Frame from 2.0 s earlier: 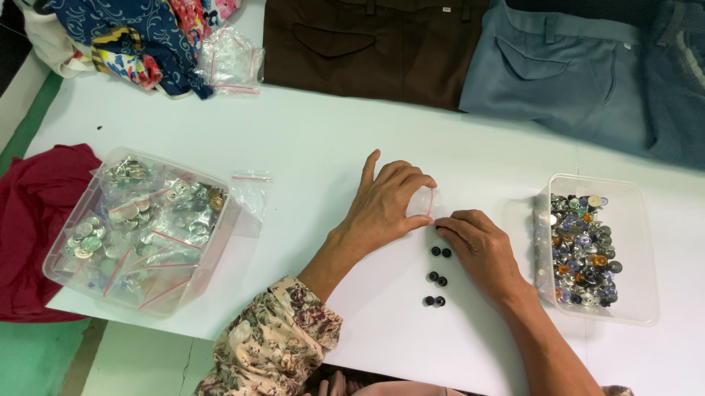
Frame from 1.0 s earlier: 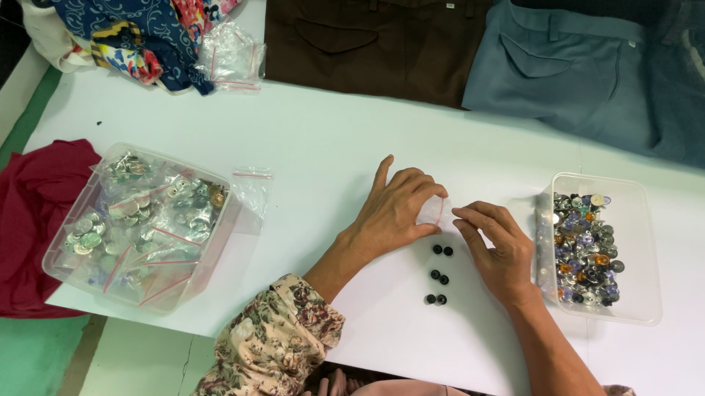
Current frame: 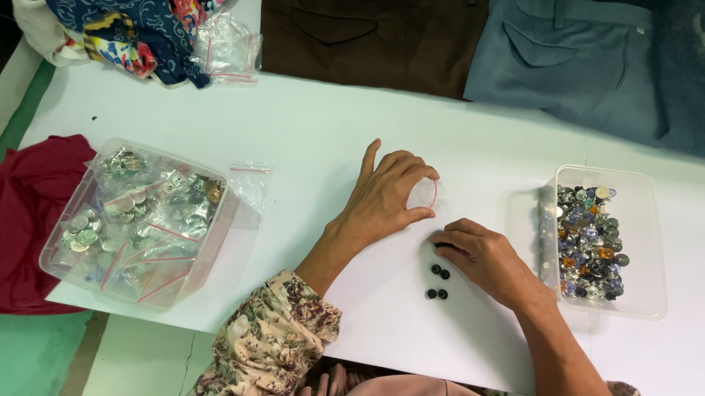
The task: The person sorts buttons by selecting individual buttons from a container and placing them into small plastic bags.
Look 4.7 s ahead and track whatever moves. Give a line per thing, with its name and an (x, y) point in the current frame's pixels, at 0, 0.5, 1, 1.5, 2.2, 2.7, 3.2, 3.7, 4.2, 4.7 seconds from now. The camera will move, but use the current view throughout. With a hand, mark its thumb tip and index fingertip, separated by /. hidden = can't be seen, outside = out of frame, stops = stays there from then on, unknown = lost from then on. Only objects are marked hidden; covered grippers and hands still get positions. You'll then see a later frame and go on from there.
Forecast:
small zip bag with black buttons: (424, 194) (435, 211) (434, 211) (435, 215) (440, 231) (443, 231) (445, 232) (446, 233) (449, 225) (455, 206)
pair of black buttons: (442, 244) (464, 222) hidden hidden hidden hidden hidden hidden hidden hidden
pair of black buttons: (441, 272) (441, 272) (441, 272) (432, 269) (467, 251) hidden hidden hidden hidden hidden
pair of black buttons: (436, 294) (436, 294) (436, 294) (436, 294) (436, 294) (436, 294) (431, 291) (470, 267) hidden hidden
left hand: (433, 215)/(432, 177) (440, 231)/(445, 194) (437, 234)/(443, 195) (437, 241)/(443, 205) (439, 258)/(449, 222) (443, 260)/(453, 224) (442, 262)/(453, 227) (444, 262)/(456, 224) (461, 253)/(453, 209) (441, 234)/(443, 215)
right hand: (437, 253)/(433, 240) (456, 229)/(456, 214) (463, 230)/(462, 214) (435, 279)/(425, 261) (461, 256)/(458, 245) (458, 274)/(457, 261) (431, 302)/(422, 284) (461, 272)/(462, 261) (445, 246)/(452, 234) (474, 234)/(493, 201)

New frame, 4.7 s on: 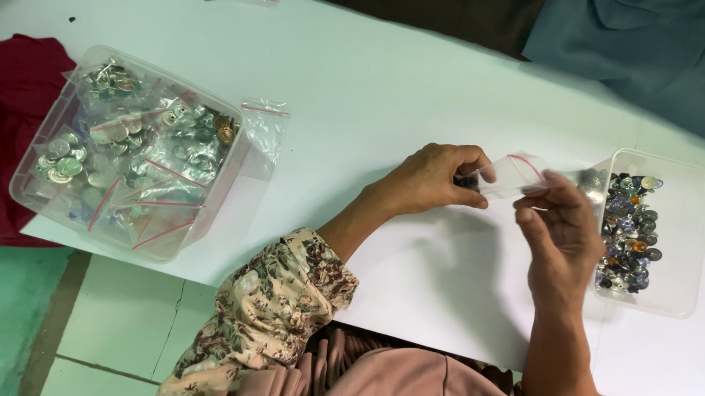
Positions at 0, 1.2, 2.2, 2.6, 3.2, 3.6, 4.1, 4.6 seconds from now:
small zip bag with black buttons: (504, 177) (529, 191) (534, 181) (536, 183) (539, 199) (537, 173) (538, 171) (545, 181)
left hand: (484, 208)/(488, 186) (495, 224)/(491, 204) (512, 199)/(510, 185) (514, 194)/(514, 182) (517, 203)/(511, 195) (507, 179)/(496, 184) (514, 196)/(501, 196) (514, 192)/(511, 183)
right hand: (521, 212)/(550, 177) (503, 202)/(507, 193) (513, 199)/(507, 198) (512, 200)/(512, 201) (504, 202)/(505, 202) (523, 203)/(523, 194) (530, 200)/(526, 190) (527, 205)/(529, 204)

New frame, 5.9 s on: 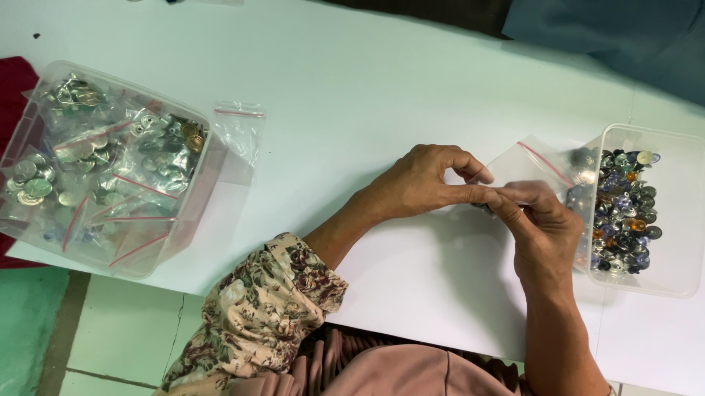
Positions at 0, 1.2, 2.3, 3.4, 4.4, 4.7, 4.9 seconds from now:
small zip bag with black buttons: (518, 178) (518, 178) (530, 168) (510, 191) (499, 187) (504, 189) (498, 196)
right hand: (493, 201)/(499, 198) (515, 186)/(520, 184) (501, 186)/(505, 184) (477, 197)/(487, 184) (475, 205)/(473, 202) (511, 203)/(521, 173) (533, 199)/(532, 195)

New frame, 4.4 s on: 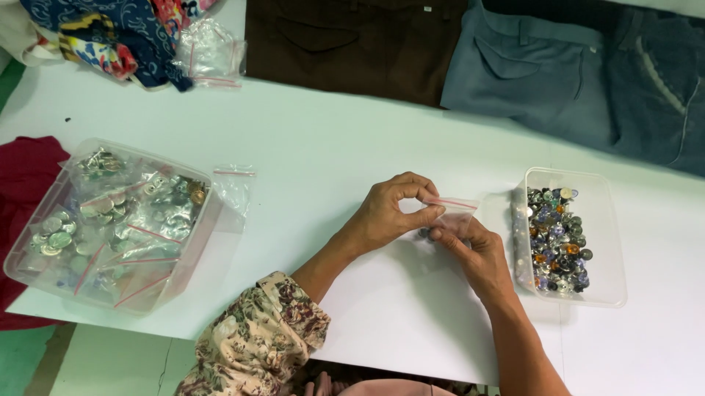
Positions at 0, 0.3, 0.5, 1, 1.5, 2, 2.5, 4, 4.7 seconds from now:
small zip bag with black buttons: (447, 218) (450, 218) (445, 224) (437, 228) (432, 231) (376, 254) (131, 184) (145, 196) (145, 196)
empty small zip bag: (232, 189) (232, 189) (232, 189) (232, 189) (232, 189) (232, 189) (232, 189) (283, 166) (275, 205)
left hand: (439, 216)/(436, 209) (439, 222)/(437, 217) (447, 233)/(447, 226) (443, 225)/(442, 224) (444, 227)/(444, 227) (395, 261)/(394, 254) (105, 194)/(93, 185) (168, 242)/(178, 229) (425, 254)/(425, 241)
right hand: (433, 235)/(432, 233) (459, 230)/(465, 206) (473, 224)/(472, 222) (456, 231)/(458, 222) (455, 231)/(457, 221) (424, 245)/(426, 239) (148, 192)/(145, 179) (283, 188)/(282, 166) (445, 227)/(444, 195)

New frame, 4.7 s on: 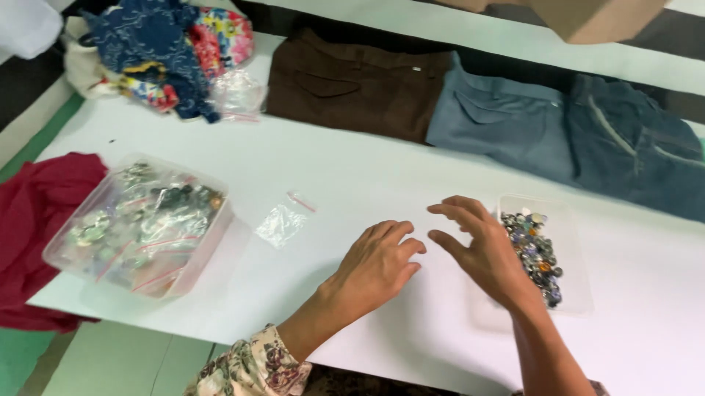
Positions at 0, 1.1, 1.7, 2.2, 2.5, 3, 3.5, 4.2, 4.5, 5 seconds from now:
brown metal button: hidden hidden hidden hidden hidden hidden (533, 244) (400, 232) stops
brown metal button: hidden hidden hidden hidden hidden hidden (543, 249) (413, 235) (410, 230) (408, 229)
left hand: (416, 264)/(416, 253) (518, 244)/(516, 252) (509, 268)/(516, 274) (509, 255)/(511, 262) (508, 235)/(522, 239) (515, 242)/(518, 243) (534, 235)/(530, 235) (394, 231)/(391, 231) (396, 230)/(394, 228) (424, 220)/(426, 209)
right hand: (432, 236)/(431, 209) (569, 250)/(554, 228) (565, 282)/(539, 261) (582, 288)/(544, 262) (562, 257)/(556, 248) (537, 261)/(541, 265) (549, 252)/(552, 245) (419, 237)/(420, 233) (416, 233)/(417, 228) (440, 233)/(439, 222)

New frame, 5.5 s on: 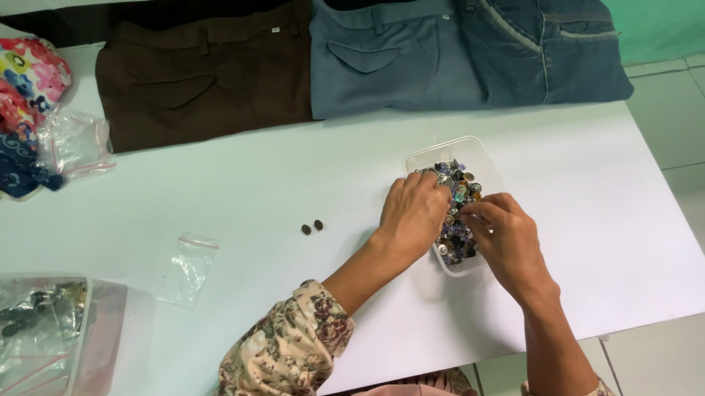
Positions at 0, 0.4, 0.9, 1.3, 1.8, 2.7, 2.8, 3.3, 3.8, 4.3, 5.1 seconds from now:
brown metal button: hidden hidden (439, 203) (328, 247) (313, 262) (313, 257) (313, 257) (313, 257) (313, 257) (313, 257) hidden
brown metal button: hidden hidden (448, 208) (362, 242) (319, 259) (318, 250) (318, 250) (318, 250) (318, 250) (318, 250) hidden
left hand: (443, 206)/(442, 203) (434, 198)/(434, 200) (431, 205)/(425, 200) (321, 253)/(318, 250) (304, 264)/(302, 266) (305, 254)/(304, 246) (319, 251)/(318, 246) (428, 216)/(430, 222) (432, 215)/(430, 208) (429, 210)/(429, 207) (377, 243)/(369, 251)
right hand: (468, 219)/(464, 210) (456, 227)/(453, 217) (452, 213)/(455, 206) (366, 244)/(368, 234) (327, 255)/(328, 254) (338, 252)/(333, 245) (347, 255)/(337, 248) (462, 218)/(461, 211) (459, 222)/(458, 215) (460, 213)/(458, 207) (412, 243)/(406, 228)

